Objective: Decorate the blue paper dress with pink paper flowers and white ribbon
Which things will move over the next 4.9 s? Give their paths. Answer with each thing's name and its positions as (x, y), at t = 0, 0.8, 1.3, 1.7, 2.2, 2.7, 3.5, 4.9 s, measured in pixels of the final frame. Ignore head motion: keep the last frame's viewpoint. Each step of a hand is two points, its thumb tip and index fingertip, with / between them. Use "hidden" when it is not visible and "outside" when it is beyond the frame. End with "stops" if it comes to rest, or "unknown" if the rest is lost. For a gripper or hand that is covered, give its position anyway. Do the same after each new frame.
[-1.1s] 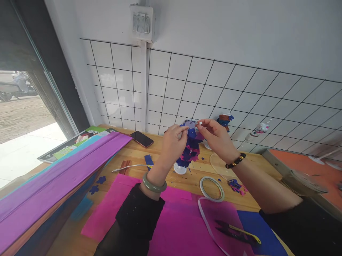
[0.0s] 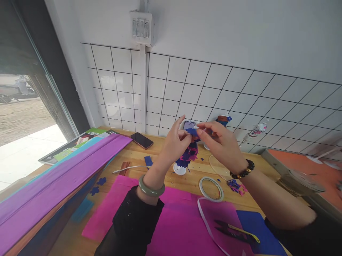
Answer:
left hand: (192, 136)/(185, 116) (184, 140)/(186, 118) (185, 141)/(186, 119) (186, 141)/(187, 119) (187, 142)/(187, 119) (188, 141)/(188, 119) (204, 140)/(204, 134) outside
right hand: (200, 132)/(197, 129) (196, 133)/(194, 132) (193, 132)/(192, 132) (193, 132)/(193, 133) (193, 132)/(198, 130) (204, 129)/(205, 127) (301, 254)/(287, 241) outside/(276, 250)

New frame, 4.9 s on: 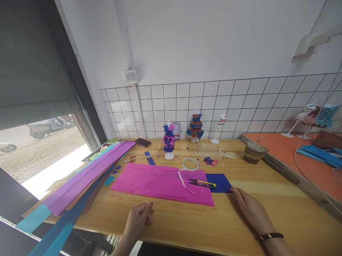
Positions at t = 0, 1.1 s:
left hand: (153, 202)/(153, 215) (146, 197)/(145, 223)
right hand: (234, 192)/(231, 192) (235, 195)/(243, 212)

